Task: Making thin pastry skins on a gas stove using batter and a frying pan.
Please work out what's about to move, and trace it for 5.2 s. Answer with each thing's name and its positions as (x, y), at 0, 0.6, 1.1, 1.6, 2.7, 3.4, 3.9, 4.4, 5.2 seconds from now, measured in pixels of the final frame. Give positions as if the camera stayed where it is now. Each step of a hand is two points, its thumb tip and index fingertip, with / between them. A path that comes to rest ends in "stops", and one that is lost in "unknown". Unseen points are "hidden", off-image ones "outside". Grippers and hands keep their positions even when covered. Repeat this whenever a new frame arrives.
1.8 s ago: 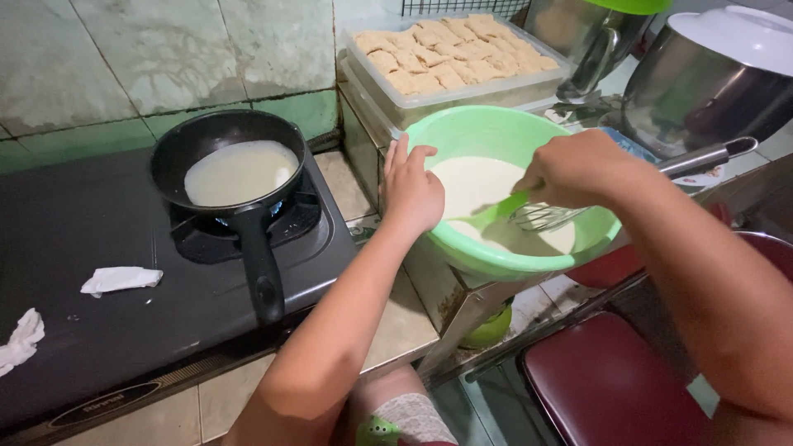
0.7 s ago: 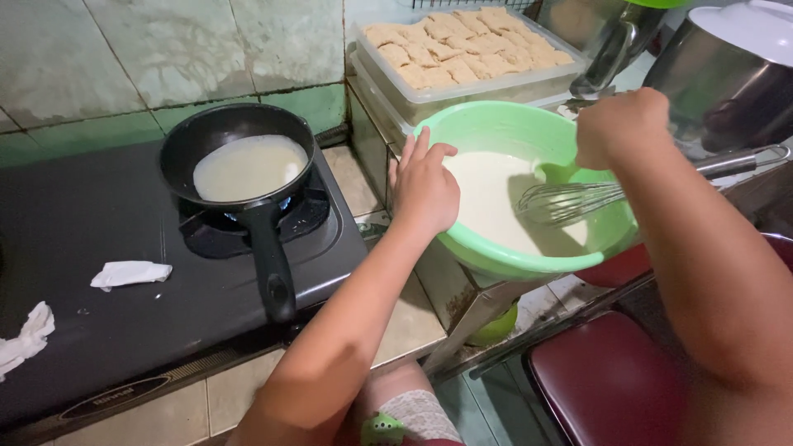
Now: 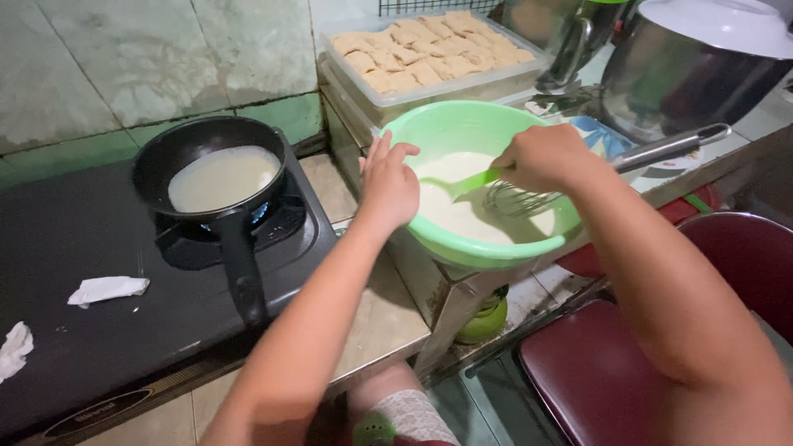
green plastic ladle: (477, 181) (484, 201) (500, 176) (461, 171) (446, 130) (449, 131) stops
metal wire whisk: (616, 165) (616, 165) (616, 165) (616, 165) (602, 156) (539, 165) (581, 128) (568, 155) (569, 153)
light green plastic mixing bowl: (477, 185) (475, 184) (477, 184) (485, 185) (505, 187) (509, 185) (513, 187) stops
left hand: (402, 169)/(416, 152) (411, 141)/(416, 127) (406, 146)/(413, 144) (470, 167)/(485, 119) (452, 135)/(448, 118) (456, 132)/(452, 119) (459, 134)/(457, 125) stops
right hand: (504, 176)/(494, 170) (521, 194)/(503, 187) (538, 167)/(539, 166) (479, 164)/(485, 159) (681, 87)/(657, 112) (553, 101)/(551, 115) (616, 57)/(609, 86) (659, 67)/(650, 109) (648, 102)/(653, 112)

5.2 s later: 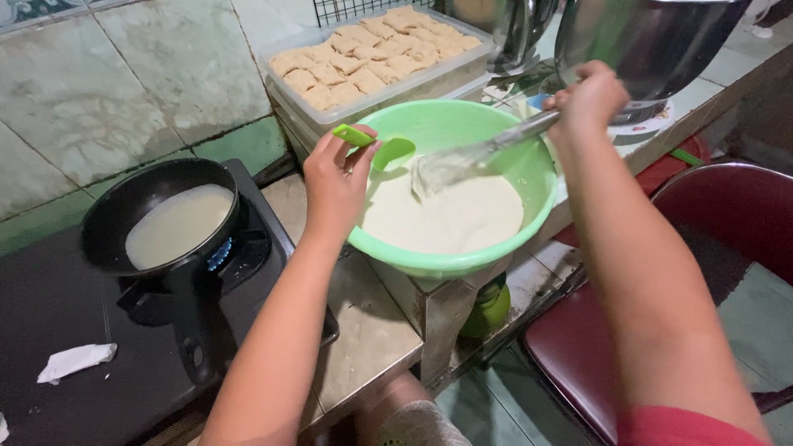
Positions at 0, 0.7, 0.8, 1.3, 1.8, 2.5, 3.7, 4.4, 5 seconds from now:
metal wire whisk: (509, 138) (482, 108) (490, 107) (451, 149) (453, 155) (493, 111) (493, 126) (485, 116) (484, 149)
right hand: (581, 68)/(587, 79) (498, 23)/(507, 51) (475, 23)/(489, 54) (445, 36)/(473, 57) (472, 58)/(502, 87) (503, 18)/(507, 56) (559, 51)/(558, 62) (521, 31)/(537, 65) (445, 52)/(478, 63)

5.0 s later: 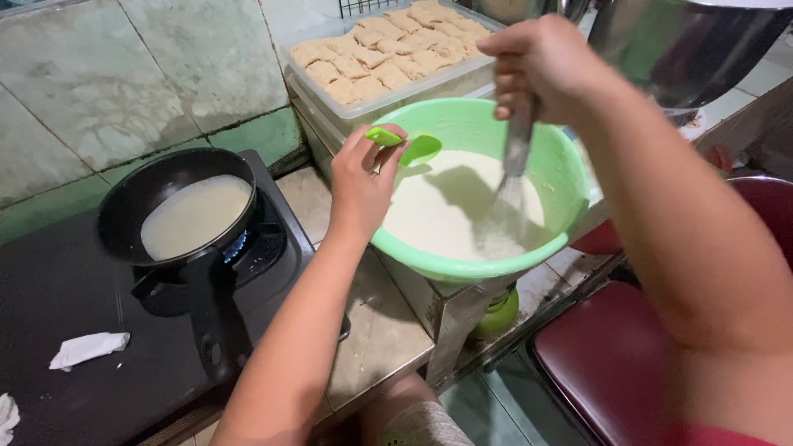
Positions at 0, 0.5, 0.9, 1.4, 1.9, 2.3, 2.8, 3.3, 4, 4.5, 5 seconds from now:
green plastic ladle: (401, 141) (398, 139) (399, 141) (399, 141) (400, 142) (405, 146) (411, 151) stops
metal wire whisk: (517, 149) (458, 134) (520, 164) (506, 125) (533, 153) (538, 144) (523, 129) (521, 152) (499, 112) (526, 137) (477, 171)
left hand: (404, 146)/(400, 136) (400, 142)/(396, 131) (402, 144)/(398, 134) (401, 143)/(398, 135) (404, 145)/(400, 135) (407, 150)/(403, 141) (412, 156)/(412, 142) stops
right hand: (483, 47)/(518, 60) (482, 46)/(483, 93) (528, 56)/(569, 80) (491, 46)/(514, 94) (549, 77)/(561, 81) (578, 63)/(577, 69) (595, 50)/(593, 69) (567, 75)/(575, 88) (549, 9)/(559, 42) (479, 43)/(527, 67) (415, 83)/(463, 109)

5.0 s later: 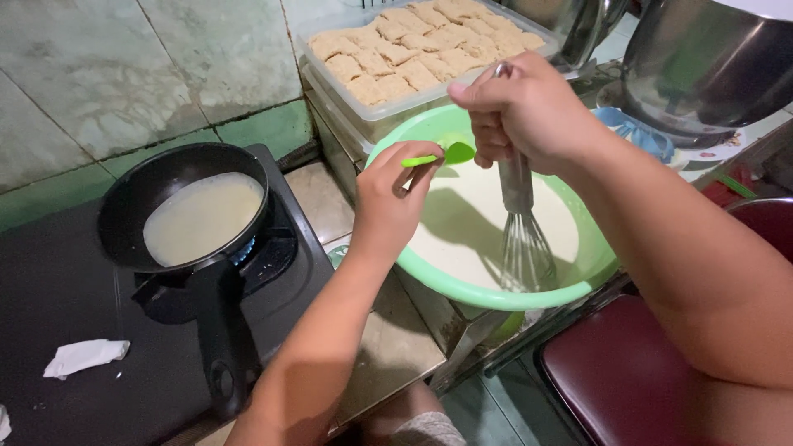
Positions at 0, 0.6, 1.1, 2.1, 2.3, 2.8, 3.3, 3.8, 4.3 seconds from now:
metal wire whisk: (517, 186) (516, 158) (562, 128) (542, 147) (580, 146) (543, 141) (555, 124) (568, 149) (506, 157)
right hand: (455, 86)/(507, 117) (579, 62)/(594, 98) (656, 38)/(648, 65) (615, 70)/(624, 95) (654, 56)/(660, 73) (616, 74)/(609, 78) (639, 24)/(633, 51) (531, 35)/(575, 63) (588, 57)/(580, 111)

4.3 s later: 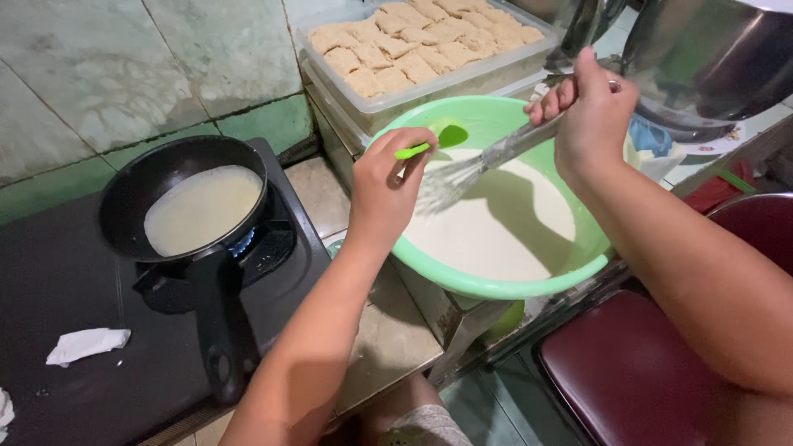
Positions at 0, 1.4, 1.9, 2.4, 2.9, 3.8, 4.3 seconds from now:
green plastic ladle: (430, 145) (425, 148) (420, 145) (424, 146) (434, 152) (449, 168) (450, 159)
metal wire whisk: (507, 149) (587, 130) (508, 155) (586, 150) (588, 138) (638, 150) (601, 163)
left hand: (431, 151)/(432, 137) (426, 153)/(427, 138) (423, 151)/(422, 134) (425, 152)/(424, 135) (436, 158)/(437, 143) (455, 177)/(464, 165) (452, 172)/(461, 153)
right hand: (589, 47)/(580, 102) (591, 81)/(607, 68) (537, 108)/(533, 124) (626, 101)/(619, 116) (641, 88)/(632, 105) (702, 95)/(693, 114) (678, 99)/(668, 123)

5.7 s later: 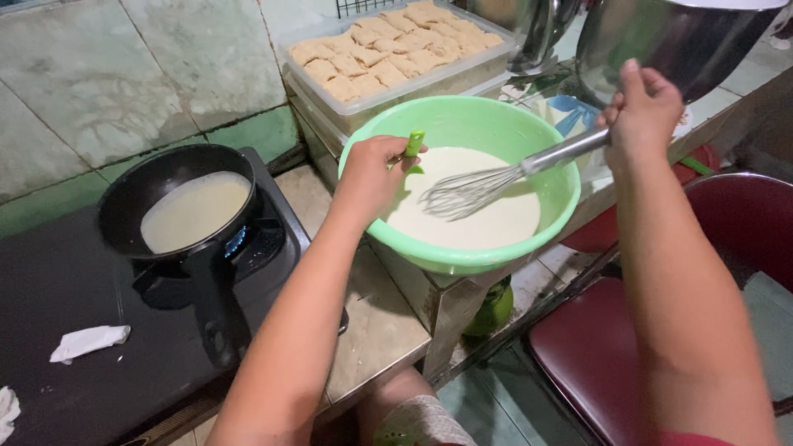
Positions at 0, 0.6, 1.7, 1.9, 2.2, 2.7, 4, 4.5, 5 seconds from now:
green plastic ladle: (413, 149) (413, 154) (388, 129) (387, 131) (402, 138) (402, 139) (432, 145) (500, 161) (505, 163)
metal wire whisk: (545, 159) (595, 134) (478, 127) (495, 134) (554, 135) (489, 140) (480, 184) stops
left hand: (415, 162)/(422, 145) (416, 164)/(423, 149) (394, 138)/(390, 124) (396, 137)/(394, 127) (408, 147)/(405, 133) (402, 143)/(403, 123) (424, 168)/(419, 123) (404, 152)/(399, 126) (405, 152)/(399, 127)
right hand: (634, 63)/(641, 77) outside/(704, 28) (495, 89)/(493, 101) (517, 100)/(520, 107) (579, 88)/(591, 86) (517, 109)/(518, 110) (453, 120)/(449, 113) (572, 139)/(570, 127) (566, 135)/(574, 130)

